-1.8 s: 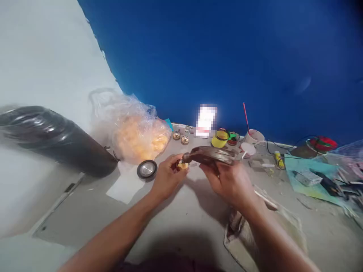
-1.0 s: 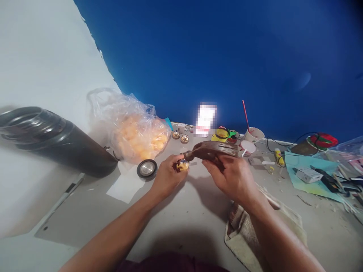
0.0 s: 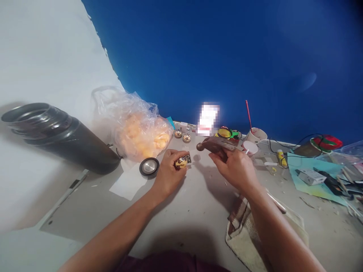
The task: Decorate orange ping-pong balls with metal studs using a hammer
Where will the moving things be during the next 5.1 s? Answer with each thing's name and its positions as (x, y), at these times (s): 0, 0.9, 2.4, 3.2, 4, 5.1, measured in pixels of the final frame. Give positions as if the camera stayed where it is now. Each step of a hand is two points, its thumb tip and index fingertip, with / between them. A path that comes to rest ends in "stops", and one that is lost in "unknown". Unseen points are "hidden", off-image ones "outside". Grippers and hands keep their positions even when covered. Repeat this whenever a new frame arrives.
claw hammer with wooden handle: (224, 150) (244, 178) stops
orange ping-pong ball with metal studs: (181, 162) (184, 163) (184, 162) (187, 163) (186, 167) (191, 167)
left hand: (185, 167)/(189, 154) (188, 165)/(190, 155) (188, 165)/(190, 156) (192, 169)/(191, 155) (188, 169)/(191, 162) (198, 176)/(195, 163)
right hand: (213, 154)/(219, 159) (203, 180)/(203, 181) (175, 252)/(180, 261) (196, 166)/(197, 164) (192, 172)/(193, 170) (198, 161)/(202, 167)

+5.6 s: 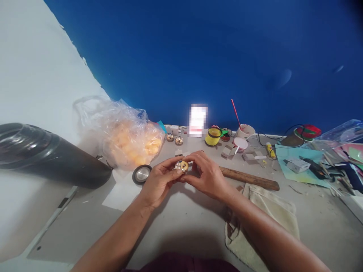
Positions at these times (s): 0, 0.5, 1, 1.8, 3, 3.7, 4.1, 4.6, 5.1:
orange ping-pong ball with metal studs: (181, 167) (185, 168) (185, 169) (184, 167) (184, 166) (185, 166) (185, 167) (181, 170) (177, 172)
left hand: (184, 171)/(184, 159) (186, 172)/(185, 160) (186, 173)/(184, 161) (184, 170)/(182, 159) (181, 168)/(183, 158) (183, 169)/(183, 159) (184, 170)/(184, 160) (177, 165)/(185, 161) (172, 160)/(185, 162)
right hand: (184, 177)/(183, 164) (190, 173)/(182, 162) (188, 173)/(182, 165) (186, 172)/(182, 163) (186, 172)/(184, 162) (187, 173)/(184, 160) (194, 173)/(185, 162) (197, 155)/(194, 158) (201, 157)/(201, 158)

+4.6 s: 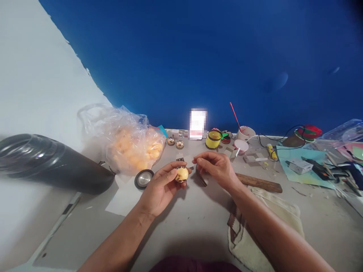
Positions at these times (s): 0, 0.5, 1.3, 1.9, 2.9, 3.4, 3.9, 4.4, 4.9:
orange ping-pong ball with metal studs: (181, 175) (178, 177) (166, 168) (168, 168) (165, 172) (166, 171) (182, 171) stops
left hand: (178, 170)/(185, 165) (173, 165)/(185, 166) (166, 162)/(169, 160) (162, 161)/(171, 159) (176, 167)/(175, 169) (177, 168)/(175, 170) (189, 175)/(184, 164) (188, 178)/(184, 165) (183, 176)/(184, 164)
right hand: (197, 159)/(195, 162) (202, 160)/(201, 161) (182, 165)/(182, 164) (181, 164)/(181, 167) (179, 164)/(179, 167) (178, 165)/(174, 168) (195, 168)/(196, 169) (192, 171)/(193, 172) (191, 172)/(192, 172)

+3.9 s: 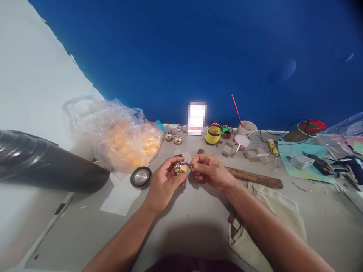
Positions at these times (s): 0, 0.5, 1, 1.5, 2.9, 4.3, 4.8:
orange ping-pong ball with metal studs: (180, 168) (180, 170) (181, 170) (180, 170) (179, 175) (177, 179) (183, 176)
left hand: (188, 173)/(183, 161) (187, 176)/(183, 162) (181, 174)/(182, 161) (182, 175)/(183, 162) (183, 179)/(185, 167) (185, 180)/(181, 171) (188, 179)/(184, 169)
right hand: (194, 166)/(195, 167) (191, 168)/(192, 170) (190, 170)/(191, 169) (186, 172)/(188, 171) (183, 178)/(185, 177) (189, 178)/(187, 180) (191, 171)/(190, 175)

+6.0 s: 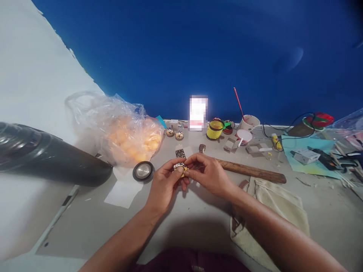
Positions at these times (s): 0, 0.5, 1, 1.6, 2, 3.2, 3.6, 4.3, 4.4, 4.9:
orange ping-pong ball with metal studs: (180, 170) (181, 168) (179, 168) (180, 167) (175, 165) (175, 169) (183, 169) (182, 168) (182, 169) (163, 155)
left hand: (184, 167)/(185, 162) (183, 167)/(186, 157) (181, 167)/(184, 158) (179, 165)/(184, 154) (174, 159)/(181, 157) (166, 158)/(181, 160) (183, 169)/(187, 160) (186, 170)/(186, 160) (185, 170)/(186, 161) (166, 157)/(165, 149)
right hand: (186, 172)/(185, 168) (189, 168)/(187, 167) (191, 164)/(191, 165) (195, 161)/(194, 163) (198, 157)/(196, 160) (205, 160)/(208, 159) (205, 159)/(208, 158) (205, 160)/(207, 158) (205, 160)/(207, 158) (192, 155)/(193, 156)

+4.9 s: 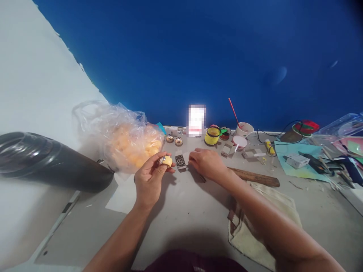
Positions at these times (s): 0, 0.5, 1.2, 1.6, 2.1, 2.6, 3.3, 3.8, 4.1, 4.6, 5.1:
claw hammer with wooden handle: (237, 173) (237, 173) (220, 167) (218, 172) (220, 175) (227, 175) (223, 162) (234, 176) stops
orange ping-pong ball with metal studs: (166, 161) (167, 161) (173, 164) (179, 170) (180, 171) (181, 170) (173, 163) (166, 161) (163, 163) (162, 168) (165, 169)
left hand: (168, 163)/(166, 155) (171, 162)/(168, 155) (176, 167)/(175, 158) (181, 172)/(184, 165) (181, 175)/(184, 166) (181, 176)/(184, 166) (177, 165)/(173, 157) (170, 165)/(167, 154) (163, 161)/(165, 154) (158, 155)/(167, 162) (161, 155)/(170, 162)
right hand: (191, 160)/(192, 162) (182, 161)/(183, 161) (208, 161)/(205, 158) (202, 177)/(197, 171) (203, 178)/(199, 173) (204, 178)/(201, 172) (209, 162)/(210, 157) (209, 164)/(208, 160) (202, 159)/(202, 158) (181, 162)/(181, 163) (181, 161)/(181, 161)

